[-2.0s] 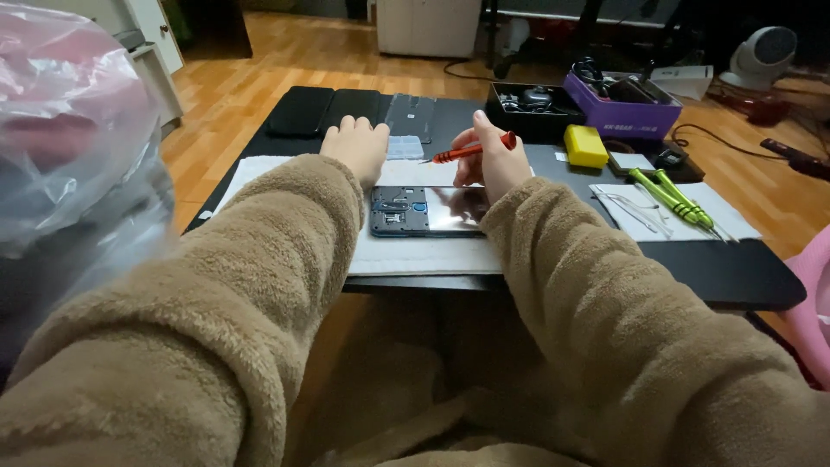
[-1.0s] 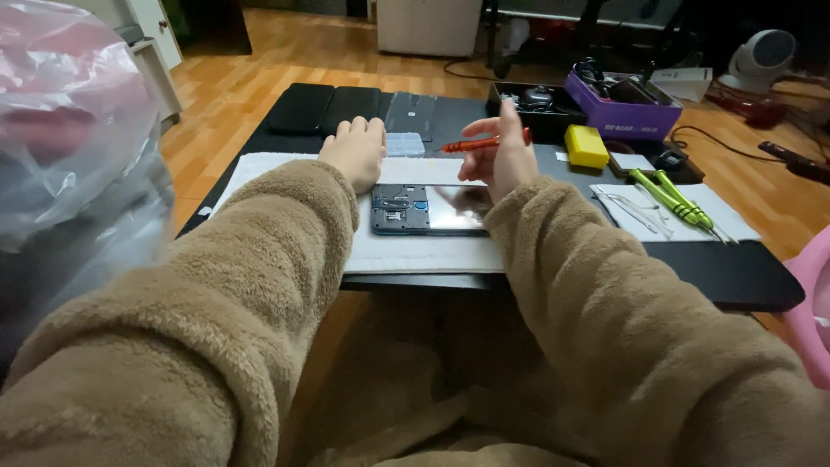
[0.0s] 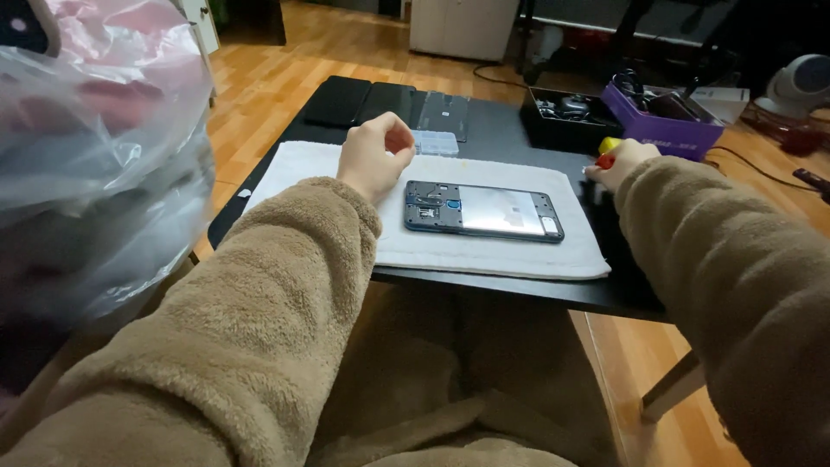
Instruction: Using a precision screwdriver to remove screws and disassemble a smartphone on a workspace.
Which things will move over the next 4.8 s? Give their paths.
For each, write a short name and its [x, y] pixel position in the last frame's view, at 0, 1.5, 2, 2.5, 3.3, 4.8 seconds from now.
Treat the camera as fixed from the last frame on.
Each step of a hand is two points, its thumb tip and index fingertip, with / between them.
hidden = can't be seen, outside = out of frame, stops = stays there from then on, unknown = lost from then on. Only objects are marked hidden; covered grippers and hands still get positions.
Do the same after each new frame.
red precision screwdriver: [606, 161] [444, 183] [440, 187] [440, 184] [437, 189] [453, 215]
small silver cover plate: [586, 171] [424, 212] stops
right hand: [587, 174]/[602, 170] [429, 217]/[427, 205] [423, 220]/[420, 203] [429, 216]/[423, 202] [424, 213]/[420, 200] [440, 225]/[435, 218]

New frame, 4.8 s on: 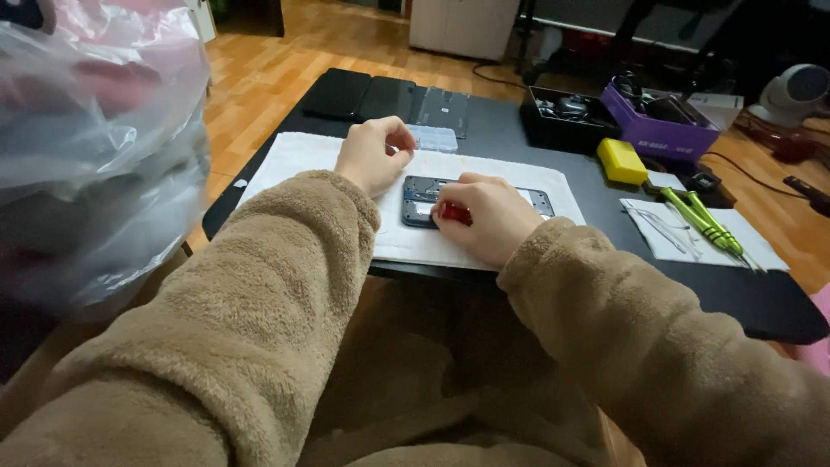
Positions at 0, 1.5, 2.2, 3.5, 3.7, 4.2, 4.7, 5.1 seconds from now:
red precision screwdriver: [454, 211] [484, 145] [483, 146] [450, 141] [450, 143] [461, 145] [457, 143] [455, 142]
left hand: [408, 156]/[418, 148] [417, 192]/[418, 170] [415, 189]/[418, 168] [422, 207]/[443, 189] [422, 208]/[443, 190] [437, 216]/[444, 201] [447, 207]/[443, 200] [444, 207]/[444, 198]
right hand: [441, 221]/[436, 214] [459, 136]/[450, 153] [452, 141]/[446, 155] [435, 171]/[429, 159] [434, 174]/[429, 162] [430, 171]/[445, 173] [419, 159]/[447, 183] [441, 154]/[440, 144]

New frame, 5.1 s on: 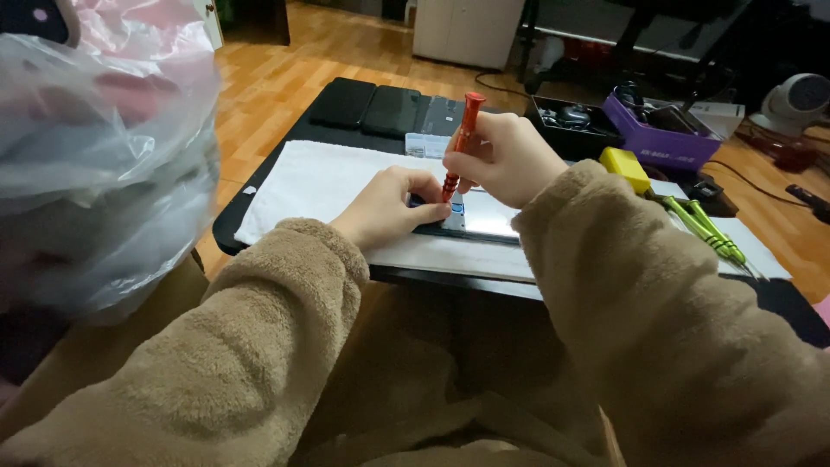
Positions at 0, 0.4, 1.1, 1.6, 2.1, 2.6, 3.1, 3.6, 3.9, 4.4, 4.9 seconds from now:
left hand: [449, 213]/[449, 204] [450, 215]/[447, 206] [453, 217]/[450, 207] [449, 215]/[447, 207] [462, 198]/[467, 180] [450, 194]/[464, 185] [432, 208]/[455, 192] [435, 206]/[460, 188] [435, 210]/[460, 200] [454, 192]/[462, 197] [462, 202]/[456, 186]
right hand: [447, 162]/[446, 152] [435, 162]/[451, 157] [438, 167]/[450, 157] [442, 168]/[436, 162] [429, 167]/[450, 165] [443, 164]/[441, 157] [441, 161]/[460, 154] [455, 175]/[445, 161] [441, 172]/[459, 171] [432, 163]/[440, 161] [438, 169]/[453, 160]

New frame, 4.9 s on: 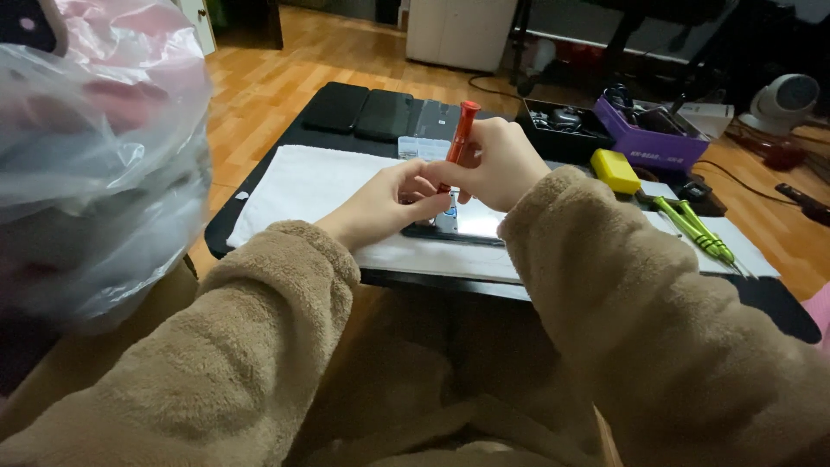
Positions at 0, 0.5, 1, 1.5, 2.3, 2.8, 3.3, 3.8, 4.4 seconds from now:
left hand: [454, 206]/[448, 189] [447, 191]/[459, 202] [449, 198]/[460, 185] [416, 199]/[446, 172] [427, 210]/[452, 182] [424, 218]/[450, 192] [425, 219]/[450, 195] [425, 221]/[449, 192] [435, 226]/[448, 198]
right hand: [429, 173]/[445, 164] [438, 176]/[438, 170] [421, 170]/[445, 172] [433, 176]/[434, 168] [429, 184]/[424, 171] [431, 189]/[444, 180] [416, 180]/[419, 169] [428, 172]/[439, 167] [429, 174]/[426, 173]

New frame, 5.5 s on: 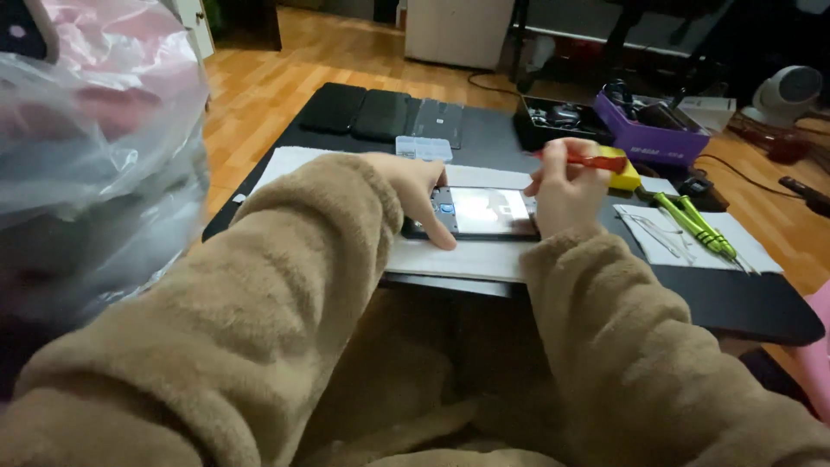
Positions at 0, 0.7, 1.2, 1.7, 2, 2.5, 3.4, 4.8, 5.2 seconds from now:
red precision screwdriver: [578, 161] [495, 189] [496, 188] [497, 191] [498, 190] [497, 191] [498, 191] [497, 192] [530, 134]
left hand: [454, 258]/[439, 194] [458, 190]/[438, 157] [402, 162]/[412, 157] [403, 160]/[407, 162] [406, 157]/[405, 161] [408, 156]/[403, 150] [399, 157]/[403, 151] [427, 162]/[431, 155] [438, 168]/[439, 153]
right hand: [554, 143]/[550, 146] [472, 174]/[465, 175] [471, 178]/[462, 180] [475, 178]/[463, 180] [473, 177]/[462, 178] [470, 177]/[462, 178] [474, 177]/[464, 174] [475, 176]/[466, 175] [511, 130]/[492, 143]

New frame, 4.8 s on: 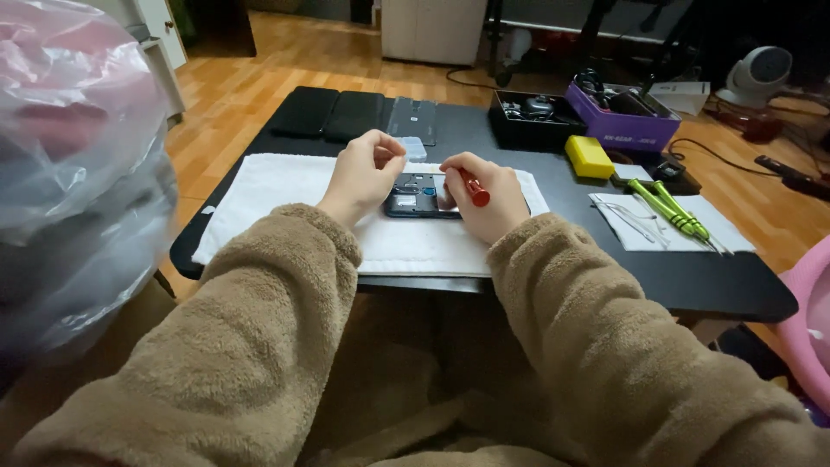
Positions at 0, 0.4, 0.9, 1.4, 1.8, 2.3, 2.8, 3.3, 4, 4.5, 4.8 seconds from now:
red precision screwdriver: [472, 188] [500, 128] [477, 141] [475, 140] [470, 139] [445, 123] [413, 132] [408, 136] [412, 137] [407, 136] [414, 136]
left hand: [402, 161]/[405, 154] [412, 167]/[413, 151] [415, 162]/[420, 147] [413, 161]/[420, 146] [412, 162]/[418, 149] [411, 192]/[439, 173] [381, 196]/[416, 182] [382, 198]/[414, 188] [411, 196]/[412, 190] [422, 196]/[416, 183] [413, 183]/[417, 177]
right hand: [449, 173]/[441, 172] [480, 125]/[463, 138] [459, 132]/[446, 141] [457, 134]/[444, 140] [445, 138]/[435, 139] [430, 146]/[427, 151] [403, 160]/[399, 158] [398, 164]/[397, 162] [382, 161]/[409, 175] [390, 151]/[403, 148] [385, 151]/[414, 162]

